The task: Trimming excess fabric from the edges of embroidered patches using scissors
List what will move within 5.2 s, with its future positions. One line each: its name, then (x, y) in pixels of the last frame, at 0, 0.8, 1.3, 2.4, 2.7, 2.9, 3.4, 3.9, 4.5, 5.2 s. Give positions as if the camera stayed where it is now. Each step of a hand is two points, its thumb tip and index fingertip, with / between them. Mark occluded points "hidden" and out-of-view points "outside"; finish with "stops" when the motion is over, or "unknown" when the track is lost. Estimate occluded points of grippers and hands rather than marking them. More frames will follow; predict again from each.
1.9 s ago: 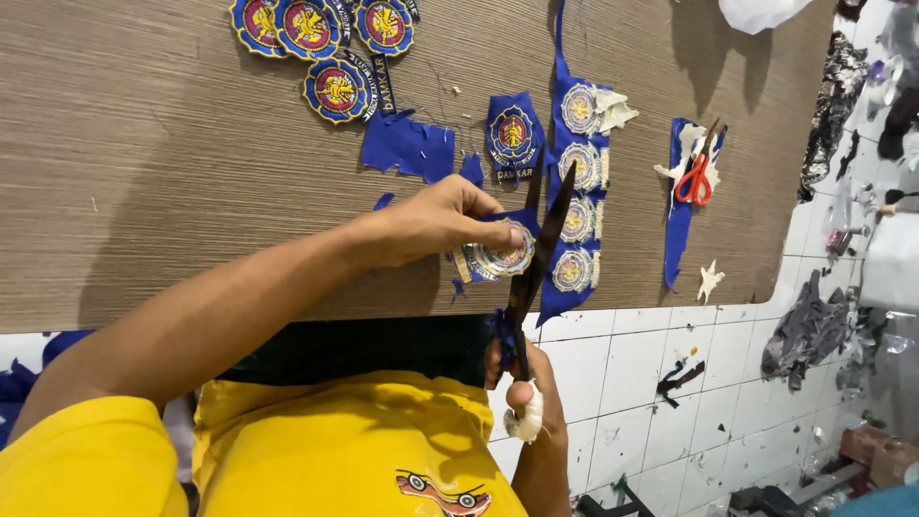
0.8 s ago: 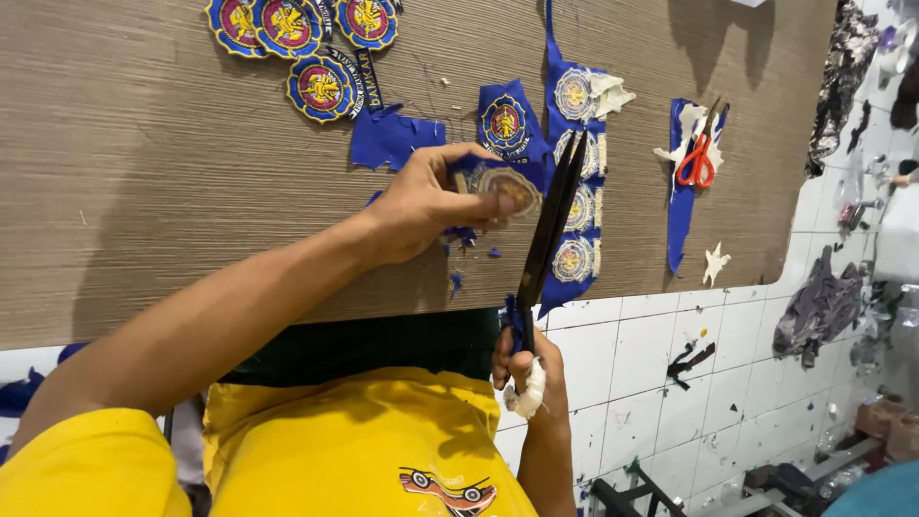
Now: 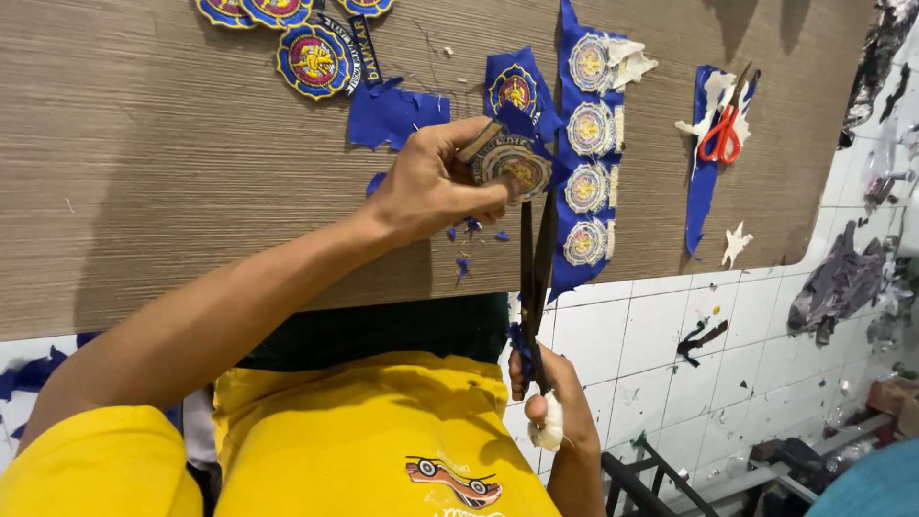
large black tailor scissors: (534, 299) (538, 286) (537, 279) stops
round embroidered patch with blue fabric edge: (513, 167) (511, 186) (505, 188) (512, 211) (507, 203) (506, 202) (499, 195) (507, 219) (505, 209) (499, 197)
left hand: (520, 193)/(512, 169) (524, 217)/(519, 198) (523, 220)/(511, 210) (527, 216)/(521, 212) (523, 220)/(519, 172) (526, 214)/(517, 191) (522, 210)/(508, 188) (526, 222)/(513, 188) (527, 214)/(498, 168) (522, 199)/(506, 159)
right hand: (539, 407)/(512, 376) (554, 396)/(519, 368) (551, 390)/(518, 364) (550, 380)/(512, 359) (546, 386)/(518, 359) (545, 387)/(522, 363) (539, 389)/(525, 368) (545, 391)/(511, 357) (542, 388)/(515, 358) (533, 374)/(524, 359)

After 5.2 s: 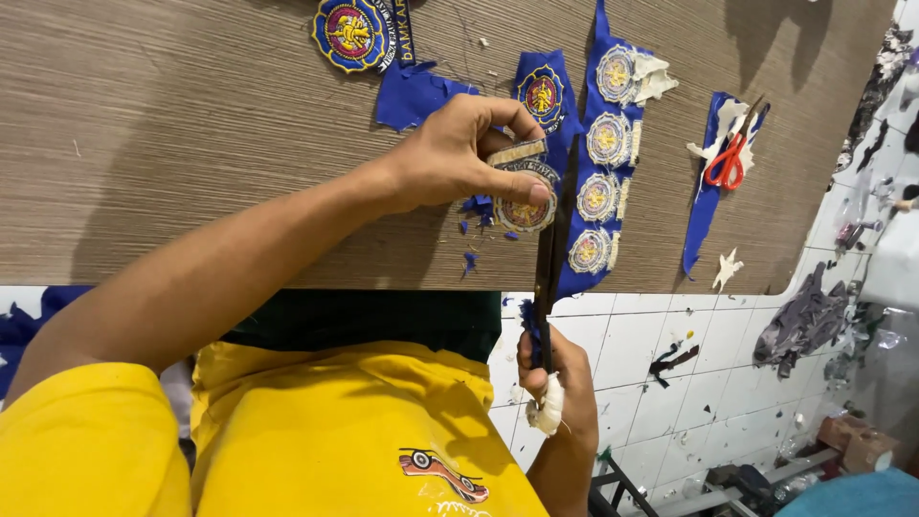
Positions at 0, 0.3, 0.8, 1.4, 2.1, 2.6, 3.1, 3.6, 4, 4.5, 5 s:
large black tailor scissors: (547, 277) (542, 271) (538, 260) (541, 270) (544, 267) (552, 258) (540, 278) (543, 276) (544, 267) (553, 264) (530, 290)
round embroidered patch with blue fabric edge: (524, 194) (526, 210) (523, 204) (533, 213) (532, 210) (531, 197) (535, 193) (535, 194) (535, 200) (537, 180) (542, 171)
left hand: (547, 198)/(534, 156) (547, 211)/(549, 196) (545, 202)/(550, 177) (550, 218)/(550, 195) (550, 213)/(557, 188) (538, 197)/(539, 177) (548, 191)/(549, 163) (550, 196)/(535, 182) (548, 198)/(551, 170) (548, 189)/(529, 160) (554, 187)/(550, 154)
right hand: (536, 373)/(522, 359) (543, 376)/(513, 348) (523, 358)/(505, 339) (537, 387)/(499, 336) (542, 381)/(504, 337) (537, 366)/(513, 346) (544, 396)/(500, 350) (549, 387)/(513, 353) (536, 377)/(506, 348) (544, 363)/(505, 340) (531, 383)/(495, 361)

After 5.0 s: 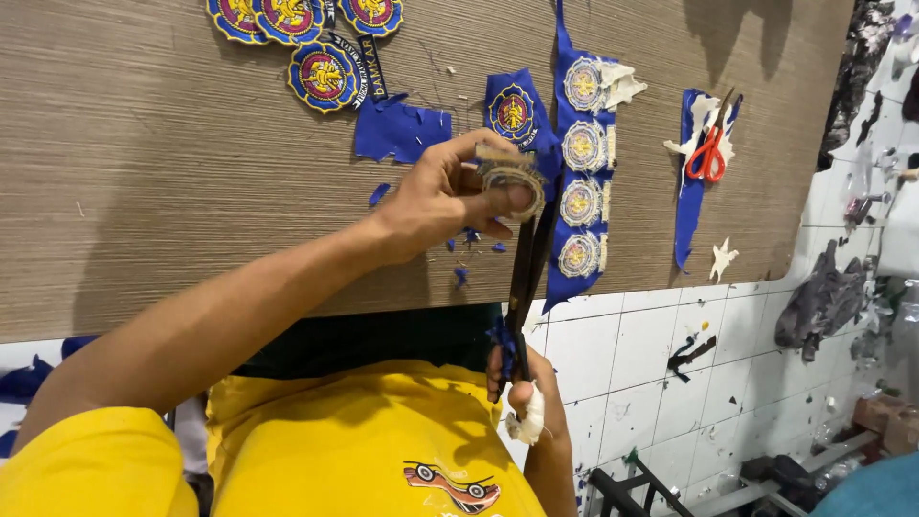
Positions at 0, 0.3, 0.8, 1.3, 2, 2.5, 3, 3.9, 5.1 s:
large black tailor scissors: (520, 299) (523, 318) (525, 296) (525, 285) stops
round embroidered patch with blue fabric edge: (511, 187) (513, 174) (515, 190) (511, 188) (508, 187) (509, 208) (510, 205) (509, 204) (511, 213)
left hand: (523, 201)/(518, 170) (519, 192)/(521, 162) (514, 221)/(512, 205) (515, 220)/(491, 200) (520, 205)/(511, 204) (522, 230)/(502, 229) (521, 228)/(504, 234) (521, 227)/(500, 233) (522, 236)/(510, 236)
right hand: (526, 391)/(494, 372) (532, 416)/(499, 392) (534, 390)/(505, 373) (536, 379)/(504, 361) (529, 380)/(501, 358) stops

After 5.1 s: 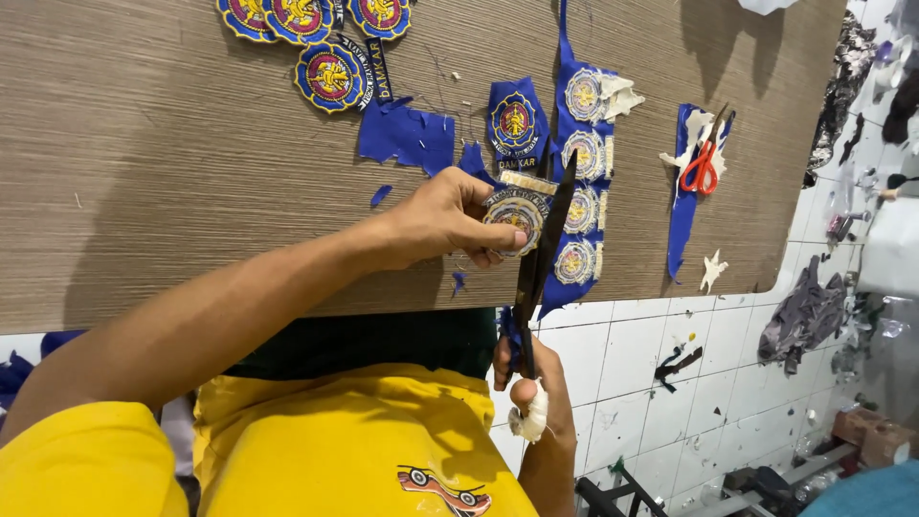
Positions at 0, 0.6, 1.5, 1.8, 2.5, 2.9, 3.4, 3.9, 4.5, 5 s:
left hand: (525, 242)/(512, 242) (508, 243)/(478, 245) (507, 242)/(478, 248) (513, 243)/(481, 248) (518, 242)/(499, 250) (517, 233)/(522, 224) (516, 237)/(529, 204) (515, 240)/(526, 214) (519, 237)/(530, 208) (519, 239)/(532, 205)

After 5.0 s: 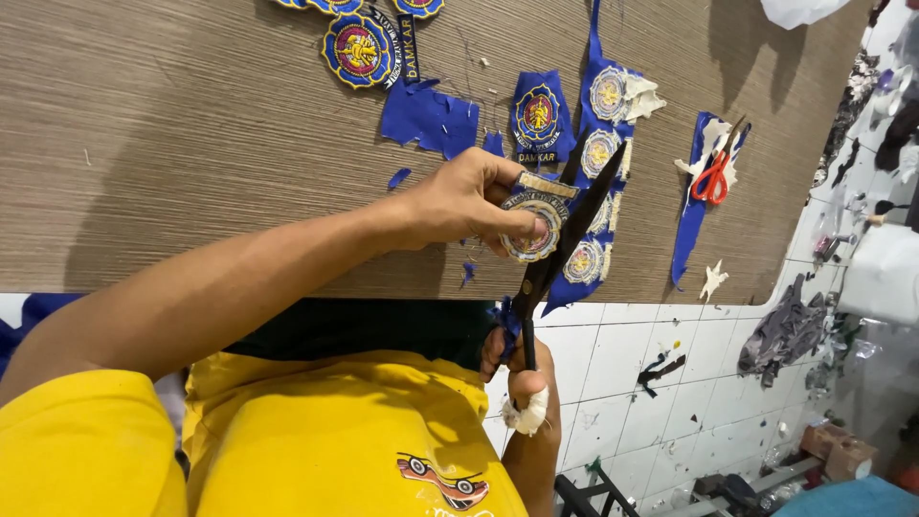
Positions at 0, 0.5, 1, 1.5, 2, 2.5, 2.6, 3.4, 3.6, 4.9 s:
large black tailor scissors: (536, 281) (535, 281) (530, 283) (531, 283) (529, 286) (525, 286) (523, 285) (525, 279) (533, 269) (682, 265)
round embroidered patch with blue fabric edge: (533, 223) (529, 221) (526, 234) (563, 257) (554, 257) (558, 258) (561, 257) (554, 253) (558, 229) (559, 265)
left hand: (539, 233)/(552, 200) (543, 229)/(543, 226) (543, 212)/(538, 206) (547, 248)/(509, 253) (549, 233)/(517, 229) (548, 238)/(519, 240) (539, 243)/(526, 239) (539, 234)/(533, 229) (545, 210)/(556, 195) (539, 261)/(539, 249)
right hand: (541, 393)/(491, 350) (531, 381)/(499, 354) (525, 383)/(496, 353) (534, 388)/(494, 354) (542, 392)/(488, 355) (525, 387)/(487, 356) (523, 392)/(478, 349) (513, 376)/(482, 349) (515, 361)/(490, 346) (575, 268)/(595, 288)

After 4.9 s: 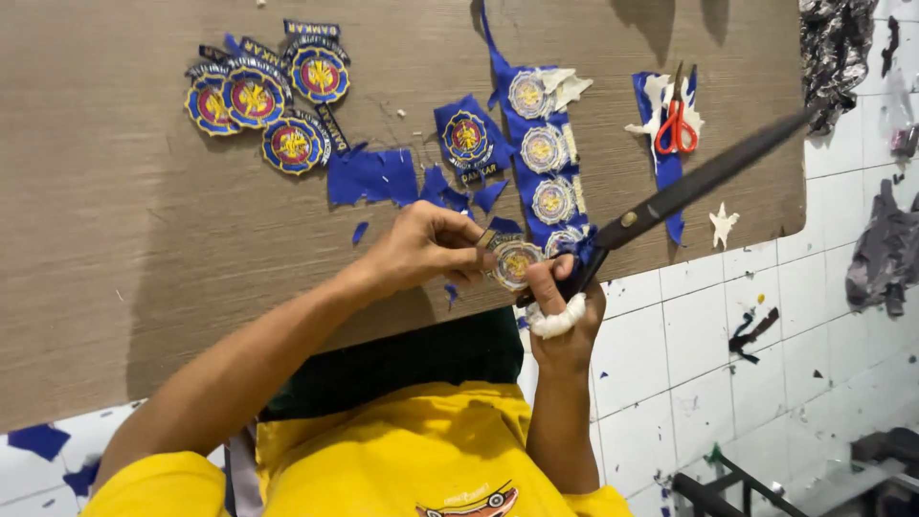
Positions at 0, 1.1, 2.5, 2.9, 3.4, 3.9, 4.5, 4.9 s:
large black tailor scissors: (629, 225) (553, 227) (514, 350) (515, 351) (512, 348) stops
round embroidered patch with blue fabric edge: (514, 261) (441, 237) (463, 302) (462, 302) (458, 302) (451, 304) (440, 303) (439, 296)
left hand: (492, 265)/(494, 253) (463, 246)/(454, 233) (488, 289)/(480, 296) (484, 289)/(477, 299) (483, 289)/(477, 289) (480, 295)/(474, 296) (459, 303)/(438, 322) (473, 289)/(452, 303)
right hand: (531, 260)/(557, 272) (506, 325)/(520, 298) (582, 467)/(521, 442) (584, 467)/(525, 443) (574, 464)/(527, 442) (570, 464)/(531, 438) (565, 465)/(540, 438) (560, 456)/(539, 442)

